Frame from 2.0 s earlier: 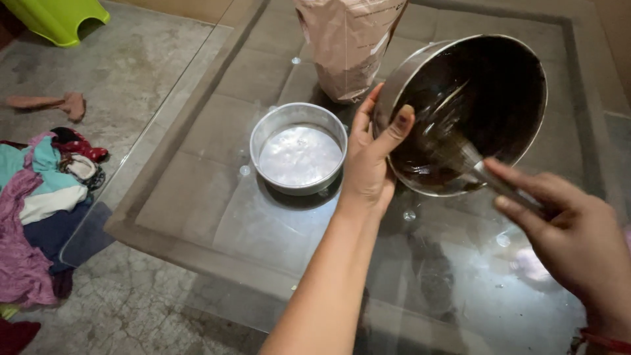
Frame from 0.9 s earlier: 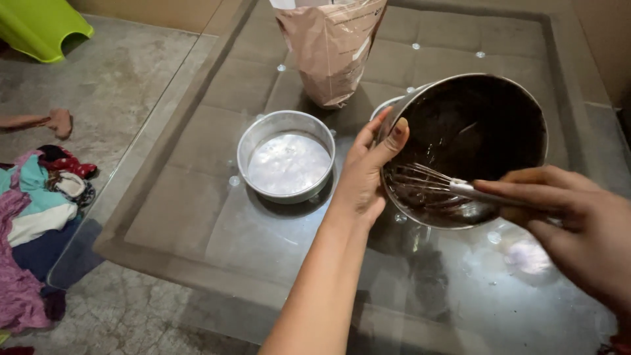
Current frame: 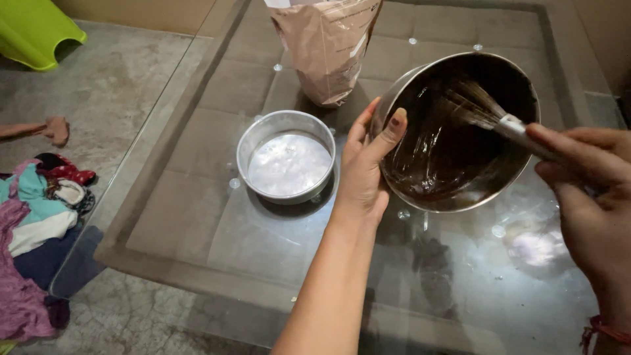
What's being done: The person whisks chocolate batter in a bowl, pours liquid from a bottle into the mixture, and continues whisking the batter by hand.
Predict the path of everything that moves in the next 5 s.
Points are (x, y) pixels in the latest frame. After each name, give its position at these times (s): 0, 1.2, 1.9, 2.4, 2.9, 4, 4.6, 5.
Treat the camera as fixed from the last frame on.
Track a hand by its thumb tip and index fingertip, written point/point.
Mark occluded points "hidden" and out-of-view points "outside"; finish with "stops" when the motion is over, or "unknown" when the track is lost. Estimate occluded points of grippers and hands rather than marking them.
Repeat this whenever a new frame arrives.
steel mixing bowl: (456, 132) (456, 124) (458, 122) (454, 123) (458, 121) (472, 134) (440, 124) (459, 127)
metal whisk: (509, 126) (474, 196) (506, 144) (523, 138) (513, 141) (537, 119) (488, 179) (448, 177)
left hand: (395, 120)/(385, 99) (413, 119)/(386, 91) (389, 114)/(382, 101) (381, 113)/(382, 104) (383, 113)/(384, 103) (402, 120)/(398, 99) (405, 118)/(375, 88) (402, 119)/(386, 96)
right hand: (543, 164)/(533, 136) (529, 213)/(507, 199) (561, 173)/(531, 154) (581, 169)/(555, 167) (577, 166)/(557, 151) (573, 158)/(562, 124) (534, 203)/(525, 189) (502, 188)/(474, 189)

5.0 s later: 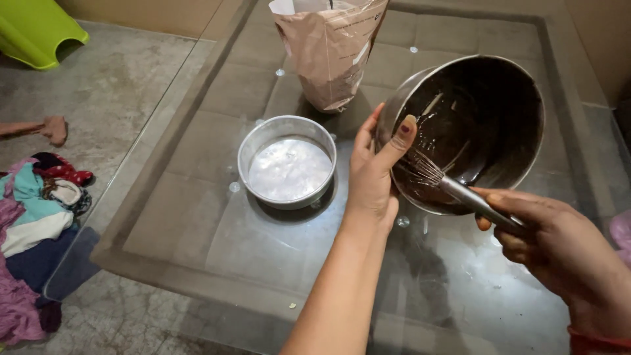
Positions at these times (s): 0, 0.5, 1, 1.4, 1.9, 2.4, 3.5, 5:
steel mixing bowl: (461, 135) (448, 130) (453, 130) (459, 135) (513, 176) (523, 221) (497, 243) (499, 237)
metal whisk: (450, 184) (515, 153) (531, 148) (510, 148) (515, 189) (547, 189) (534, 234) (539, 232)
left hand: (406, 127)/(390, 104) (384, 123)/(374, 109) (387, 123)/(378, 111) (391, 125)/(387, 114) (436, 138)/(435, 141) (459, 158)/(463, 162) (462, 187)/(453, 184) (452, 188)/(452, 180)
right hand: (502, 195)/(475, 196) (572, 178)/(544, 167) (588, 182)/(563, 167) (589, 180)/(580, 164) (547, 171)/(530, 168) (589, 180)/(573, 186) (549, 213)/(530, 226) (540, 214)/(526, 231)

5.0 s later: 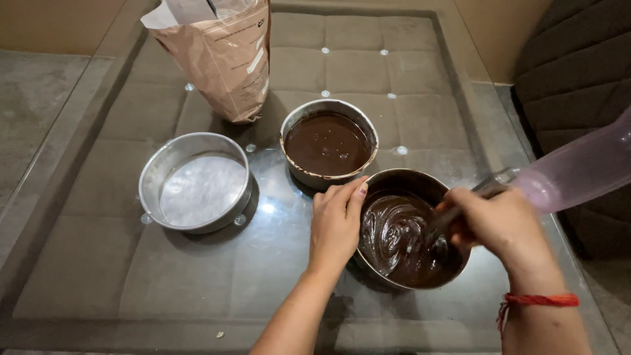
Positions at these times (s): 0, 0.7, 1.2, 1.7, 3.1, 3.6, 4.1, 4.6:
metal whisk: (449, 217) (444, 228) (455, 233) (453, 231) (405, 199) (452, 216) (445, 211) (440, 210)
left hand: (362, 189)/(364, 179) (362, 189)/(363, 179) (363, 190)/(363, 180) (364, 191)/(362, 180) (363, 190)/(362, 180) (376, 183)/(370, 190) (399, 189)/(390, 188) (411, 192)/(402, 191)
right hand: (447, 199)/(439, 217) (439, 205)/(430, 221) (453, 211)/(457, 226) (443, 225)/(446, 238) (413, 185)/(406, 189) (469, 186)/(481, 198) (473, 170)/(489, 174) (577, 166)/(567, 176)

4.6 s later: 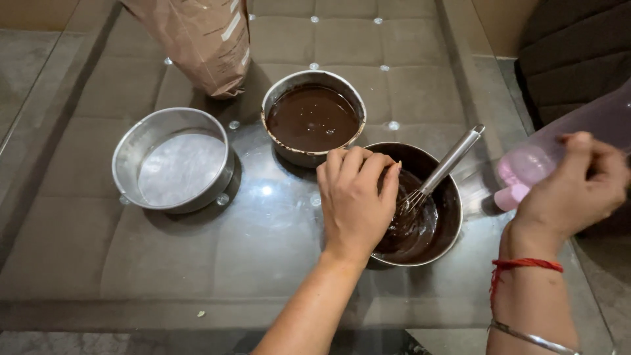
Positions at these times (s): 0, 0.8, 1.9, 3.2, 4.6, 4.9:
pink plastic bottle: (584, 136) (595, 134) (496, 117) (569, 112) (552, 99) (546, 100)
left hand: (399, 167)/(389, 166) (399, 168)/(394, 163) (381, 161)/(376, 150) (354, 129)/(365, 122) (356, 134)/(367, 129) (355, 134)/(368, 130)
right hand: (579, 135)/(567, 147) (556, 151)/outside (475, 143)/(535, 108) (491, 158)/(499, 114) (469, 158)/(465, 113) (468, 159)/(459, 115)

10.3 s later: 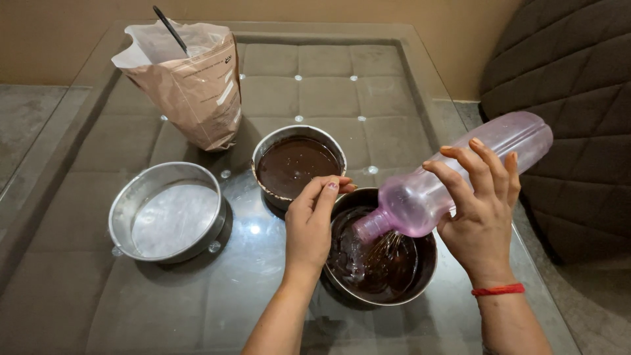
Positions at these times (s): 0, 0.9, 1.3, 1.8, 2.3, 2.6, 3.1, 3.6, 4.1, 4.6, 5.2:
metal whisk: (391, 243) (391, 243) (391, 243) (391, 243) (391, 243) (391, 243) (391, 243) (400, 223) (365, 222) (381, 236) (432, 230)
pink plastic bottle: (459, 174) (468, 173) (534, 165) (509, 169) (506, 155) (494, 167) stops
left hand: (331, 183)/(347, 181) (333, 183)/(349, 183) (336, 185)/(351, 185) (339, 186)/(355, 188) (341, 189)/(356, 190) (342, 192)/(354, 192) (344, 197)/(353, 194) (326, 204)/(334, 188) (305, 207)/(329, 186) (307, 208)/(327, 191) (335, 213)/(337, 200)
right hand: (442, 202)/(425, 169) (430, 193)/(490, 145) (478, 175)/(557, 153) (457, 185)/(518, 155) (456, 181)/(531, 157) (487, 165)/(520, 177) (442, 182)/(453, 186) (401, 200)/(433, 180) (370, 186)/(405, 167) (380, 207)/(398, 218) (447, 208)/(454, 225)

